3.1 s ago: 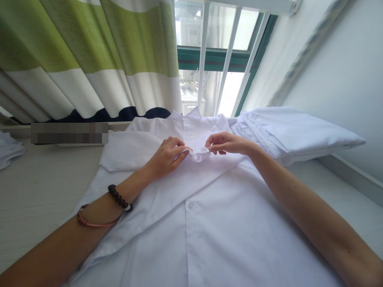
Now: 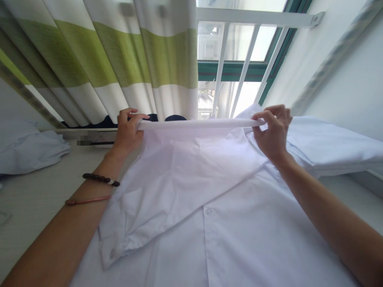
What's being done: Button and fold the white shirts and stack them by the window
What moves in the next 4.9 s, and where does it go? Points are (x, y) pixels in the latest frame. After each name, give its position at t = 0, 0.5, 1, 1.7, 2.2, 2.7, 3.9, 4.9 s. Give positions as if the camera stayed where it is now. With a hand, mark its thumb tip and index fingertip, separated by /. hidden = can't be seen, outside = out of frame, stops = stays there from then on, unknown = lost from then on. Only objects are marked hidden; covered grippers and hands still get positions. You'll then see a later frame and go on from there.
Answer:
white button-up shirt: (202, 203) (201, 202) (201, 202) (201, 203) (201, 203) (202, 203) (201, 192) (200, 190)
left hand: (140, 128)/(147, 121) (145, 142)/(153, 138) (142, 143)/(147, 144) (149, 144)/(147, 148) (150, 138)/(153, 133) (149, 126)/(149, 127) (148, 116)/(150, 120) (138, 161)/(143, 154)

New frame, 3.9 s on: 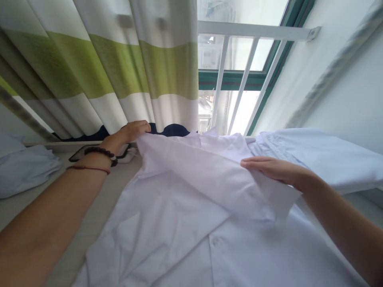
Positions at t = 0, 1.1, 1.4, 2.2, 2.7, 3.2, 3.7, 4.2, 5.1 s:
white button-up shirt: (206, 215) (206, 215) (205, 214) (201, 216) (198, 214) (200, 215) (202, 215) (203, 218) (213, 223)
left hand: (148, 128)/(150, 132) (136, 180)/(142, 172) (132, 178)/(131, 177) (136, 182)/(135, 178) (133, 180)/(135, 173) (133, 181)/(136, 175) (131, 184)/(133, 183) (145, 192)/(157, 183) (160, 199)/(166, 198)
right hand: (241, 164)/(236, 168) (258, 188)/(251, 185) (265, 189)/(253, 180) (150, 142)/(157, 141) unknown

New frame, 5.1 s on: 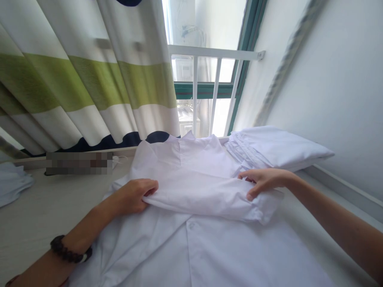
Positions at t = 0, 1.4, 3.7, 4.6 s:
white button-up shirt: (190, 211) (186, 216) (187, 194) (186, 212)
left hand: (143, 199)/(148, 197) (159, 158)/(155, 149) (168, 132)/(166, 131) (160, 192)/(159, 187)
right hand: (249, 197)/(240, 188) (187, 149)/(186, 148) (194, 133)/(196, 135) (215, 177)/(223, 176)

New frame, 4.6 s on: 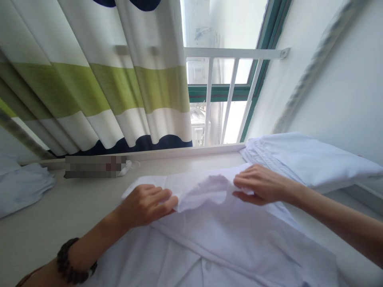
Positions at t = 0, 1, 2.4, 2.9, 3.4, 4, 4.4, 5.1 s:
white button-up shirt: (203, 235) (202, 244) (203, 233) (197, 212) (192, 214) (202, 217) stops
left hand: (174, 208)/(174, 201) (176, 200)/(173, 182) (175, 170)/(178, 167) (161, 155)/(157, 152) (177, 171)/(180, 162) (181, 182)/(181, 182) (184, 191)/(182, 191) (192, 278)/(193, 284)
right hand: (235, 193)/(245, 193) (217, 192)/(214, 177) (228, 163)/(222, 161) (231, 151)/(229, 148) (203, 171)/(201, 158) (209, 176)/(205, 179) (211, 183)/(210, 185) outside/(220, 276)

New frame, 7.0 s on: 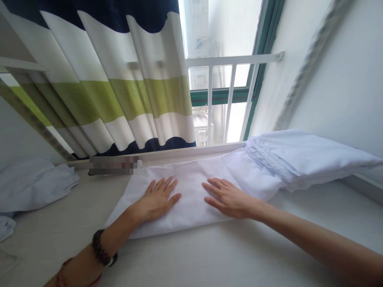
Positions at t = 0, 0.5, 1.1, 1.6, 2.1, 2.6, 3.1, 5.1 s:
white button-up shirt: (193, 195) (193, 189) (195, 189) (197, 187) (194, 198) (193, 197) (195, 199) (202, 190)
left hand: (180, 192)/(178, 179) (167, 174)/(167, 167) (154, 163)/(155, 162) (187, 169)/(187, 162) (169, 184)/(167, 174) (171, 178)/(168, 169) (169, 179)/(167, 172) (168, 192)/(171, 180)
right hand: (204, 197)/(201, 181) (220, 163)/(220, 156) (243, 150)/(240, 153) (208, 163)/(208, 157) (223, 160)/(229, 152) (218, 163)/(219, 157) (212, 163)/(217, 156) unknown

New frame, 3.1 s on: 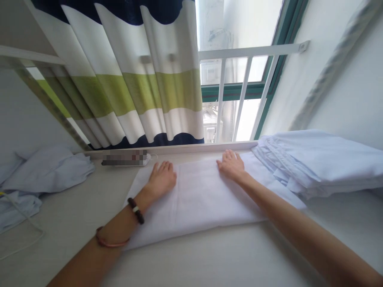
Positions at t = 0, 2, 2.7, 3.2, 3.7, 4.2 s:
white button-up shirt: (200, 195) (208, 187) (204, 184) (199, 190) (178, 203) (180, 196)
left hand: (175, 174)/(173, 166) (174, 187)/(178, 174) (166, 188)/(170, 176) (164, 175)/(166, 172) (150, 175)/(154, 185) (163, 167)/(159, 173)

